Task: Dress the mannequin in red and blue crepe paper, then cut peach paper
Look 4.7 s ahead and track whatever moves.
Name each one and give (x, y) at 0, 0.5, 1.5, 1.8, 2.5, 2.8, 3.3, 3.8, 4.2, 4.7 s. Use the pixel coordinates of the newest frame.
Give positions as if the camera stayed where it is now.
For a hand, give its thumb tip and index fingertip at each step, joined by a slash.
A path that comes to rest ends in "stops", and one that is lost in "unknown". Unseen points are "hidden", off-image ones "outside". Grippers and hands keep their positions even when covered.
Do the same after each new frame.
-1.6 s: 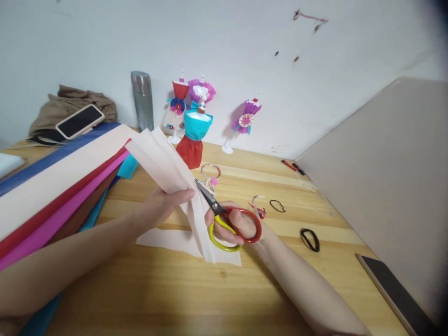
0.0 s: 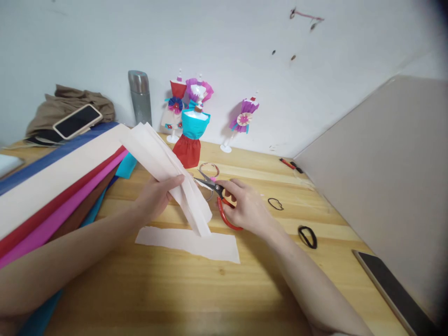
folded peach crepe paper: (170, 173) (172, 173) (173, 174) (168, 170) (177, 181) (176, 181) (174, 180) (171, 177) stops
scissors with red and yellow handles: (223, 196) (222, 192) (240, 192) (256, 187) (230, 198) (233, 195) (233, 196) (233, 197) (229, 194) (228, 195)
left hand: (188, 176)/(188, 174) (191, 179)/(193, 179) (196, 186)/(200, 186) (191, 176)/(191, 173) (202, 194)/(206, 187) (198, 189)/(198, 182) (197, 187)/(197, 180) (196, 184)/(200, 177) (194, 185)/(206, 177) (196, 184)/(209, 178)
right hand: (222, 200)/(213, 183) (224, 195)/(214, 181) (224, 191)/(222, 184) (258, 185)/(248, 182) (210, 203)/(214, 192) (215, 205)/(218, 190) (219, 198)/(220, 188) (218, 205)/(215, 184) (214, 200)/(218, 178) (215, 199)/(217, 180)

